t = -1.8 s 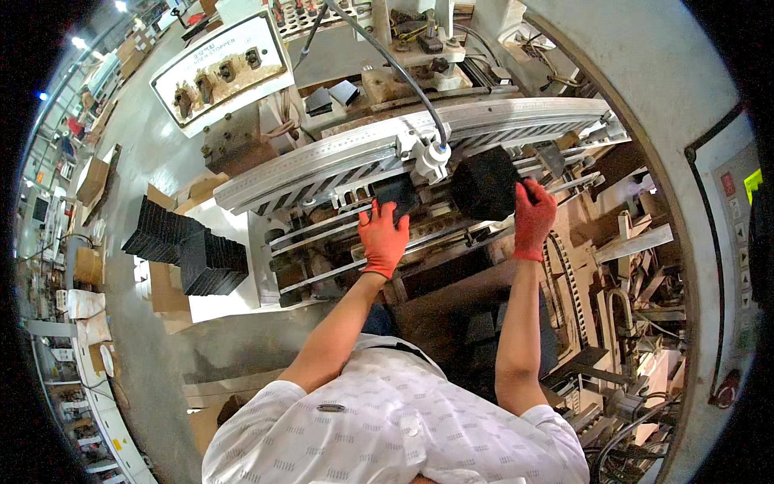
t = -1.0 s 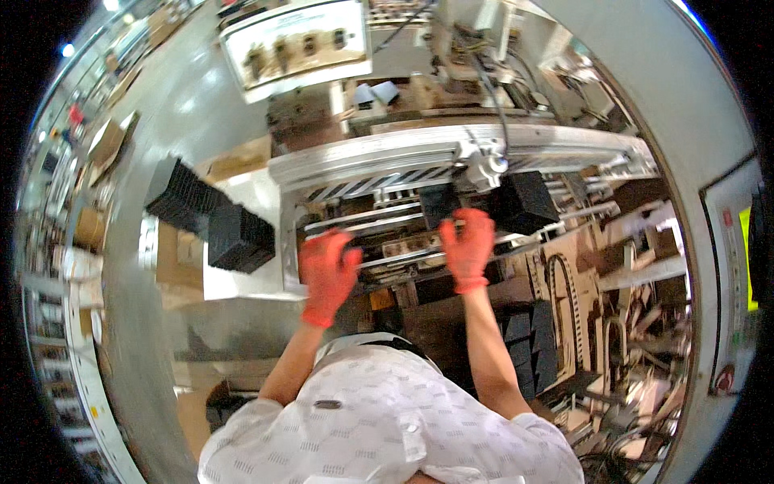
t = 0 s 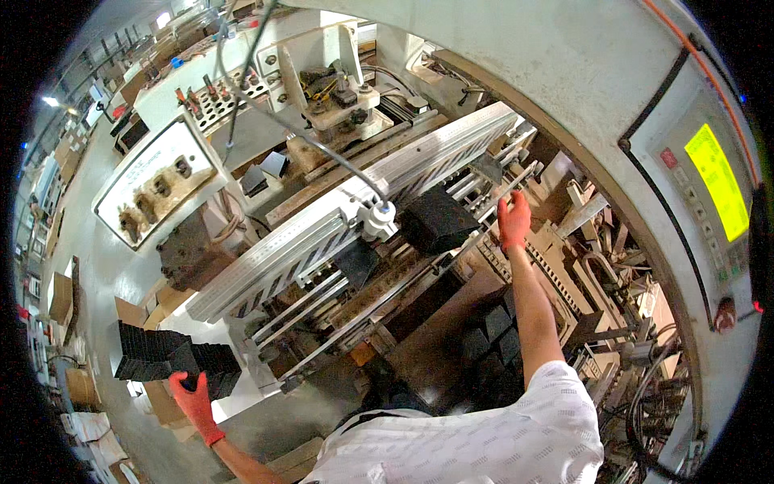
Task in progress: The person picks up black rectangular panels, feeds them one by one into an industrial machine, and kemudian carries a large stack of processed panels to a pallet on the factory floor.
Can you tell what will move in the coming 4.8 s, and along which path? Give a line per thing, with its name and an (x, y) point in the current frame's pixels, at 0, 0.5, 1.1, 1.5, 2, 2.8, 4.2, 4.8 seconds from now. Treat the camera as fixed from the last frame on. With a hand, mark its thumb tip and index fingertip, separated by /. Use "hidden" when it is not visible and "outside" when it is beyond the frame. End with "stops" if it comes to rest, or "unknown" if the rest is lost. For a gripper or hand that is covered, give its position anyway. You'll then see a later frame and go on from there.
black panel: (357, 261) (357, 261) (357, 261) (357, 261) (356, 257) (449, 203) (444, 212) (444, 212)
black panel: (184, 364) (173, 390) (184, 376) (246, 357) (315, 309) (353, 258) (358, 263) (366, 257)
black panel: hidden hidden hidden (189, 370) (189, 370) (189, 370) (199, 364) (264, 342)
left hand: (200, 376)/(184, 375) (187, 404)/(170, 403) (202, 395)/(183, 392) (269, 384)/(243, 367) (332, 323)/(310, 315) (371, 271)/(351, 265) (213, 370)/(185, 371) (284, 365)/(257, 365)
right hand: (502, 199)/(512, 193) (484, 187)/(493, 175) (481, 186)/(488, 175) (510, 184)/(528, 183) (358, 288)/(357, 270) (489, 209)/(481, 202) (354, 281)/(350, 255) (367, 271)/(361, 247)

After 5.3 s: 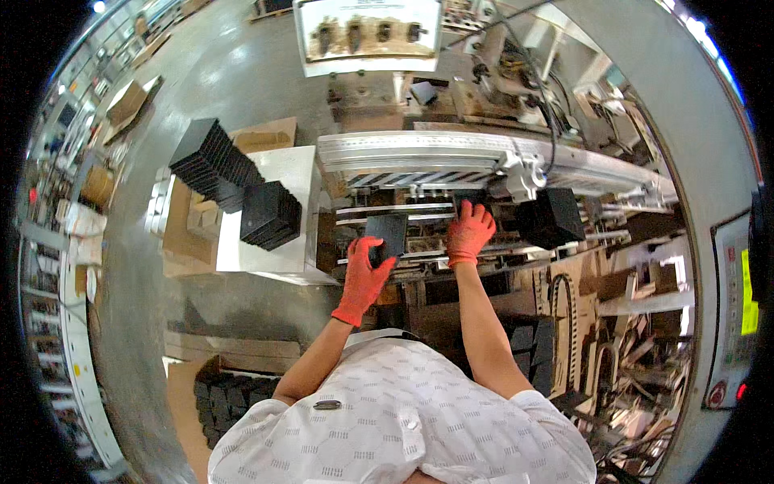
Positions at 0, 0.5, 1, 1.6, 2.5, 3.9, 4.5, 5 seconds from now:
black panel: (472, 204) (470, 205) (502, 222) (567, 210) (559, 214) (568, 213) stops
black panel: (386, 236) (428, 212) (459, 202) (470, 204) (470, 210) (474, 207) (475, 211) (543, 281)
black panel: (262, 211) (262, 211) (262, 211) (262, 211) (262, 211) (361, 228) (447, 207) (473, 202)
left hand: (393, 263)/(380, 245) (431, 236)/(422, 220) (460, 227)/(454, 209) (471, 225)/(462, 212) (464, 233)/(460, 217) (363, 250)/(349, 238) (448, 230)/(442, 210) (480, 226)/(470, 214)
right hand: (463, 218)/(465, 204) (457, 219)/(459, 209) (499, 248)/(513, 237) (587, 223)/(592, 217) (558, 206)/(582, 203) (465, 222)/(471, 206) (478, 231)/(489, 223) (546, 304)/(559, 306)

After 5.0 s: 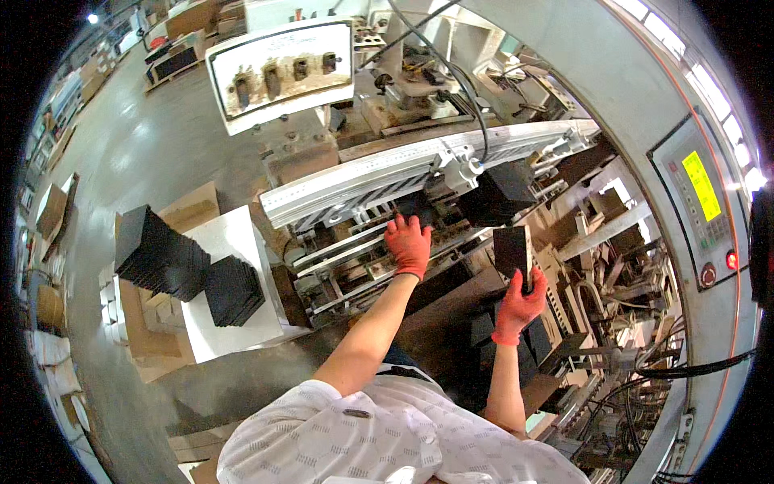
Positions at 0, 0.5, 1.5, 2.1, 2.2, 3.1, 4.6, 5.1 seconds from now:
black panel: (513, 254) (497, 216) (552, 214) (511, 188) (513, 189) (513, 189) hidden hidden
black panel: (414, 208) (412, 211) (402, 218) (416, 214) (416, 214) (417, 209) (515, 175) (512, 179)
black panel: (227, 289) (227, 289) (227, 289) (236, 284) (233, 287) (266, 276) (410, 212) (412, 212)
left hand: (427, 228)/(414, 221) (423, 230)/(411, 224) (413, 241)/(406, 227) (252, 286)/(226, 276) (243, 286)/(211, 277) (289, 295)/(257, 278) (425, 229)/(413, 217) (425, 228)/(413, 218)
right hand: (518, 271)/(530, 268) (509, 276)/(513, 243) (532, 231)/(539, 216) (516, 187)/(521, 183) (518, 186)/(527, 182) (411, 227)/(413, 214) (540, 181)/(541, 175) (543, 187)/(551, 185)

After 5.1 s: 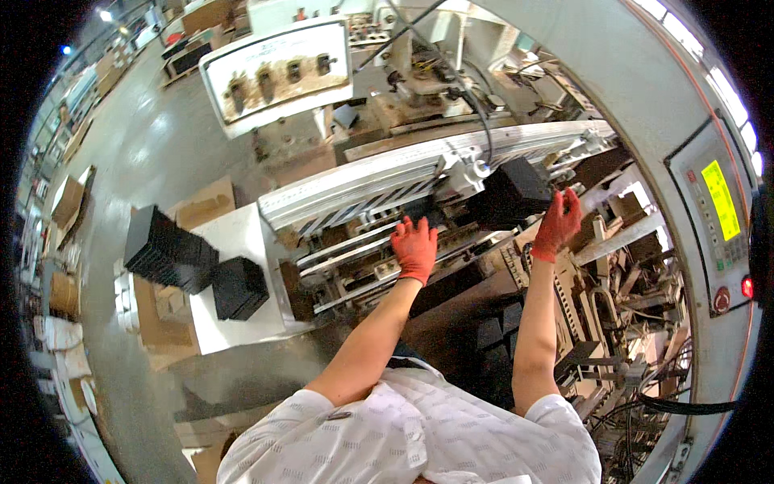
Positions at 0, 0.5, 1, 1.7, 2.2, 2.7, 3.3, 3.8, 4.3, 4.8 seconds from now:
black panel: (422, 213) (418, 215) (421, 214) (424, 212) (430, 212) (519, 242) (532, 176) stops
black panel: (235, 287) (235, 287) (233, 286) (355, 267) (394, 238) (422, 212) (419, 214) (421, 212) (416, 224) (416, 224)
left hand: (435, 230)/(422, 219) (297, 276)/(279, 267) (259, 277)/(233, 277) (371, 285)/(352, 272) (401, 254)/(389, 236) (433, 231)/(425, 220) (433, 231)/(423, 220) (433, 230)/(422, 220) (312, 278)/(303, 267) (255, 288)/(231, 286)
right hand: (559, 193)/(567, 190) (416, 230)/(424, 206) (432, 203)/(439, 186) (419, 232)/(421, 213) (427, 230)/(430, 217) (527, 261)/(546, 255) (564, 188)/(560, 179) (568, 200)/(573, 185) outside/(522, 457) (394, 319)/(386, 310)

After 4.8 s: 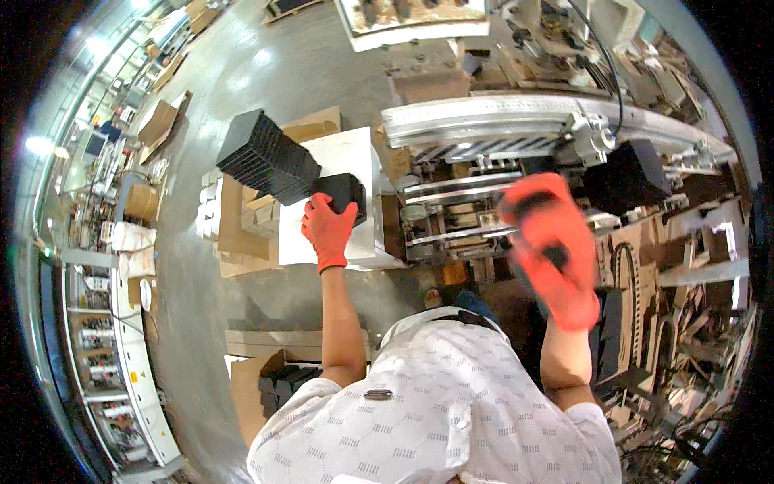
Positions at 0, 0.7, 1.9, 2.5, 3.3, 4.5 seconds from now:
black panel: (539, 167) (544, 174) (660, 208) (652, 171) (654, 165) (654, 165)
black panel: (335, 194) (433, 203) (534, 171) (540, 174) (539, 173) (544, 179)
black panel: hidden (336, 203) (336, 203) (336, 203) (336, 203) (394, 200)
left hand: (354, 207)/(329, 201) (445, 229)/(422, 209) (544, 193)/(534, 180) (546, 195)/(536, 183) (528, 209)/(526, 195) (356, 199)/(404, 190)
right hand: (517, 254)/(515, 240) (531, 191)/(538, 177) (665, 236)/(682, 236) (676, 189)/(674, 183) (616, 192)/(618, 192) (534, 193)/(539, 174)

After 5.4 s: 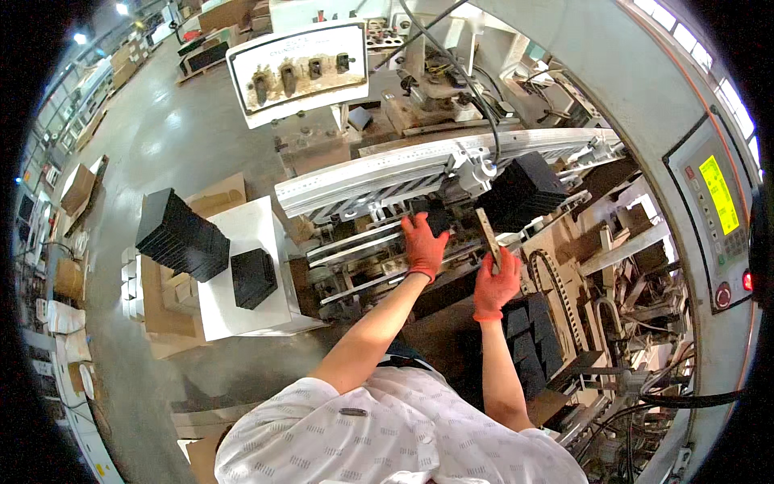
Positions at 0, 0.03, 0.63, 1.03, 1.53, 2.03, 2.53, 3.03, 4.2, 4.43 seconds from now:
black panel: (489, 237) (493, 240) (544, 231) (559, 167) (540, 170) stops
black panel: (429, 218) (430, 218) (429, 210) (426, 211) (429, 212) (435, 214) (428, 213) (433, 214) (483, 229) (525, 242)
black panel: (250, 278) (250, 278) (250, 278) (250, 278) (250, 278) (250, 278) (251, 267) (287, 270) (425, 212) (432, 210)
left hand: (445, 232)/(423, 212) (445, 232)/(423, 212) (441, 230)/(430, 216) (440, 228)/(427, 215) (439, 232)/(428, 219) (337, 293)/(326, 281) (272, 278)/(249, 273) (311, 284)/(284, 272) (432, 230)/(420, 214) (441, 229)/(430, 218)
right hand: (489, 256)/(501, 247) (494, 258)/(505, 250) (556, 259)/(573, 252) (585, 187)/(586, 178) (566, 179)/(561, 172) (575, 189)/(570, 181) (422, 228)/(431, 213) (429, 233)/(434, 213) (481, 246)/(495, 243) (524, 258)/(539, 258)

